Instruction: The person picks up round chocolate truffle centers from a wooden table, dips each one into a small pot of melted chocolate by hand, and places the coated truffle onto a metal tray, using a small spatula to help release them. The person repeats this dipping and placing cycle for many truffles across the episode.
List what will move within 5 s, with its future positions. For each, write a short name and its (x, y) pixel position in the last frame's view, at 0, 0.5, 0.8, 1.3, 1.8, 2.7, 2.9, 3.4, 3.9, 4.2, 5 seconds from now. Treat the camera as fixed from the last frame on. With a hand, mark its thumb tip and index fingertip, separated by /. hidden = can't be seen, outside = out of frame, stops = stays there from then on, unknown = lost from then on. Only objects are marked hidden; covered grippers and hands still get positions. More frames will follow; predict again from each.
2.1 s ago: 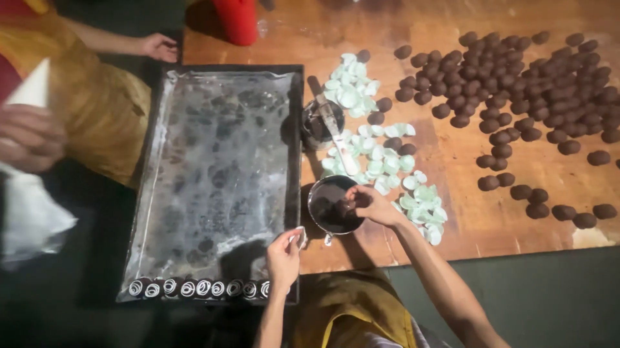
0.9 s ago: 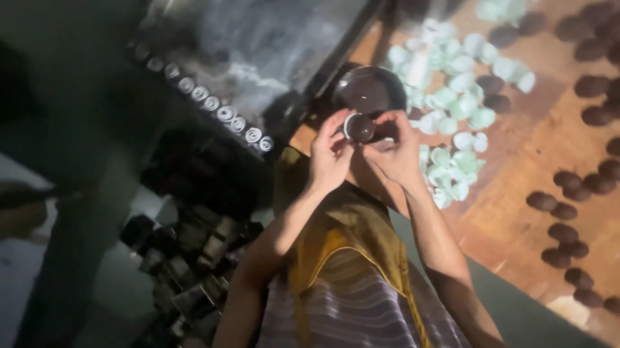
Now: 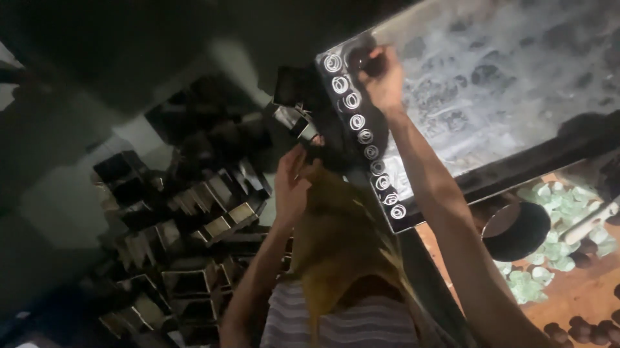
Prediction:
round chocolate truffle: (370, 64) (352, 61) stops
round chocolate truffle: (574, 257) (574, 257) (574, 257) (574, 257) (574, 257) (588, 307) (574, 301) (539, 277) (502, 231) (501, 228) (524, 247)
small pale paper cup: hidden hidden hidden hidden hidden (501, 262) (468, 241) (450, 229) (468, 243) (463, 240) (510, 248)
left hand: (308, 186)/(302, 149) (325, 185)/(325, 158) (416, 210)/(425, 189) (506, 266)/(515, 264) (522, 273)/(535, 271) (488, 261)/(500, 257) (469, 243)/(470, 236) (449, 232)/(452, 227) (466, 242)/(476, 240) (464, 242)/(472, 236) (514, 256)/(529, 241)
right hand: (360, 73)/(373, 57) (374, 84)/(389, 67) (472, 179)/(492, 173) (555, 346)/outside (587, 297)/(610, 293) (612, 327)/(606, 306) (594, 318)/(584, 293) (564, 296)/(556, 279) (501, 245)/(518, 236) (498, 247)/(510, 235) (529, 271)/(549, 265)

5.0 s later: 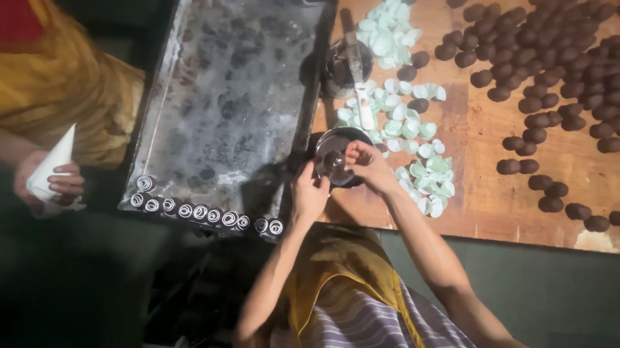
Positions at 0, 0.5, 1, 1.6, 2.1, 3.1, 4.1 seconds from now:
round chocolate truffle: (334, 161) (279, 179) (195, 185) (165, 190) stops
small pale paper cup: (318, 174) (264, 187) hidden hidden hidden hidden hidden
left hand: (326, 175)/(320, 158) (278, 192)/(260, 171) (207, 253)/(174, 243) (197, 256)/(180, 244) (362, 195)/(369, 179) (432, 149)/(422, 147) (442, 171)/(435, 165)
right hand: (347, 171)/(348, 156) (281, 191)/(288, 171) (194, 193)/(188, 178) (179, 170)/(177, 129) (490, 151)/(515, 112) (506, 98)/(528, 90) (529, 186)/(513, 171)

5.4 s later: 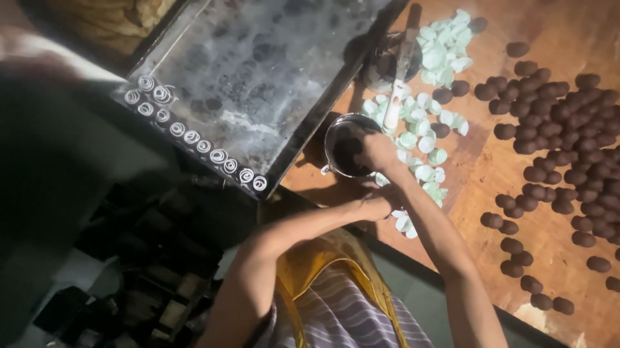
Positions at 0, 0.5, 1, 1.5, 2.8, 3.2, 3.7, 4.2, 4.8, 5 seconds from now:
round chocolate truffle: (353, 148) (368, 141) (362, 147) (299, 144) (174, 112) stops
round chocolate truffle: (505, 202) (505, 202) (505, 202) (505, 202) (505, 202) (505, 202) (505, 202) (496, 204) (354, 155) (343, 152)
small pale paper cup: hidden (332, 174) (325, 152) (280, 146) hidden hidden hidden hidden hidden hidden
small pale paper cup: hidden hidden hidden hidden hidden hidden hidden (404, 184) (295, 171) (290, 169)
left hand: (389, 210)/(402, 204) (330, 183)/(334, 176) (324, 153)/(323, 145) (285, 152)/(280, 129) (279, 157)/(280, 146) (397, 175)/(406, 165) (401, 163)/(404, 160) (395, 187)/(403, 187) (297, 179)/(297, 174) (288, 174)/(290, 169)
right hand: (356, 158)/(350, 133) (370, 151)/(372, 134) (367, 160)/(373, 142) (294, 153)/(308, 136) (309, 149)/(317, 135) (436, 231)/(450, 233) (492, 219)/(510, 212) (487, 200)/(497, 199) (359, 165)/(363, 148) (346, 162)/(345, 147)

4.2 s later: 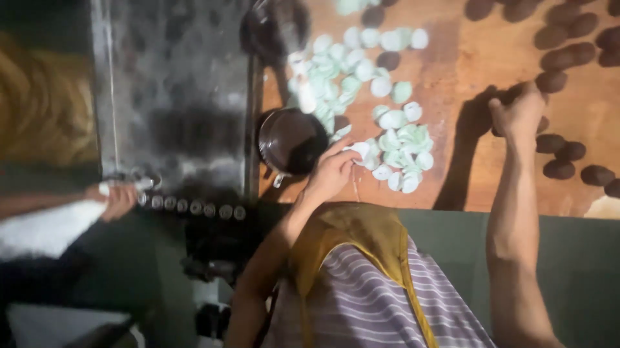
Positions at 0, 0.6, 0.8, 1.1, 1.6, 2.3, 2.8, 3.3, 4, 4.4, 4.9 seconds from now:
round chocolate truffle: (508, 98) (295, 146) (291, 142) (287, 148) (297, 151) (223, 187) (166, 200) (162, 179) (162, 185) stops
round chocolate truffle: (509, 123) (509, 123) (509, 123) (509, 123) (509, 123) (509, 123) (509, 123) (509, 123) (509, 123) (509, 123) (500, 133)
small pale paper cup: (357, 151) (250, 191) (244, 192) (244, 185) (278, 162) (214, 194) hidden hidden hidden hidden hidden
left hand: (350, 159)/(356, 155) (255, 196)/(254, 191) (245, 197)/(245, 191) (246, 191)/(249, 184) (276, 165)/(275, 153) (228, 201)/(208, 184) (184, 225)/(153, 214) (179, 245)/(155, 235) (336, 184)/(343, 171) (386, 127)/(389, 118) (357, 157)/(359, 147)
right hand: (493, 99)/(507, 92) (304, 155)/(299, 135) (300, 150)/(290, 137) (302, 153)/(296, 138) (308, 164)/(305, 143) (225, 199)/(222, 183) (172, 207)/(159, 194) (170, 186)/(157, 177) (386, 168)/(394, 168) (481, 174)/(496, 166) (489, 132)/(514, 131)

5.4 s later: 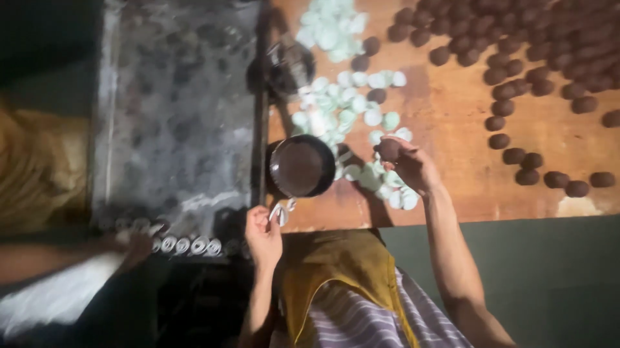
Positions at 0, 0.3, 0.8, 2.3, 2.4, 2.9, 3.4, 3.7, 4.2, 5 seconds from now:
round chocolate truffle: (389, 150) (317, 173) (304, 165) (252, 205) (239, 212) (183, 226) (179, 229) stops
round chocolate truffle: (499, 141) (499, 141) (499, 141) (499, 141) (499, 141) (499, 141) (499, 141) (499, 141) (499, 147) (381, 155)
small pale paper cup: (279, 214) (252, 227) (237, 226) hidden hidden hidden hidden hidden hidden hidden
left hand: (276, 214)/(268, 209) (249, 228)/(245, 223) (235, 227)/(241, 226) (251, 229)/(219, 212) (237, 245)/(203, 228) (187, 292)/(160, 286) (274, 231)/(275, 215) (357, 189)/(361, 173) (360, 186)/(364, 173) (289, 215)/(288, 210)
right hand: (405, 144)/(386, 137) (317, 183)/(312, 165) (305, 178)/(297, 161) (253, 221)/(250, 201) (238, 225)/(231, 207) (186, 235)/(170, 223) (301, 201)/(302, 188) (425, 201)/(437, 196) (484, 149)/(502, 154) (387, 163)/(377, 145)

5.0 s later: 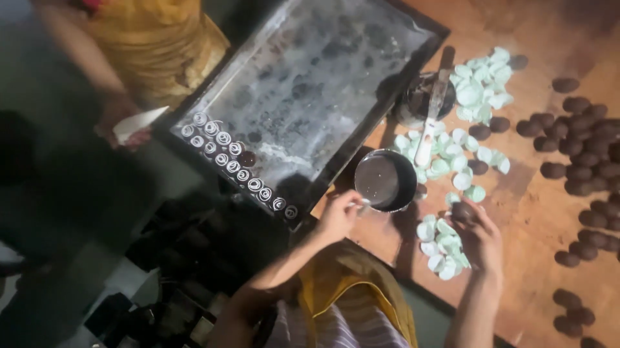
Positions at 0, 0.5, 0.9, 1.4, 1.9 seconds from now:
round chocolate truffle: (462, 213) (375, 183) (390, 183) (402, 188) (351, 186)
small pale paper cup: (361, 205) (317, 197) (339, 189) (380, 186) (343, 186)
left hand: (357, 207)/(360, 202) (317, 197)/(322, 191) (340, 191)/(343, 182) (380, 193)/(383, 175) (343, 199)/(342, 174)
right hand: (464, 222)/(463, 202) (379, 189)/(377, 177) (392, 195)/(398, 178) (406, 202)/(416, 186) (354, 196)/(365, 181)

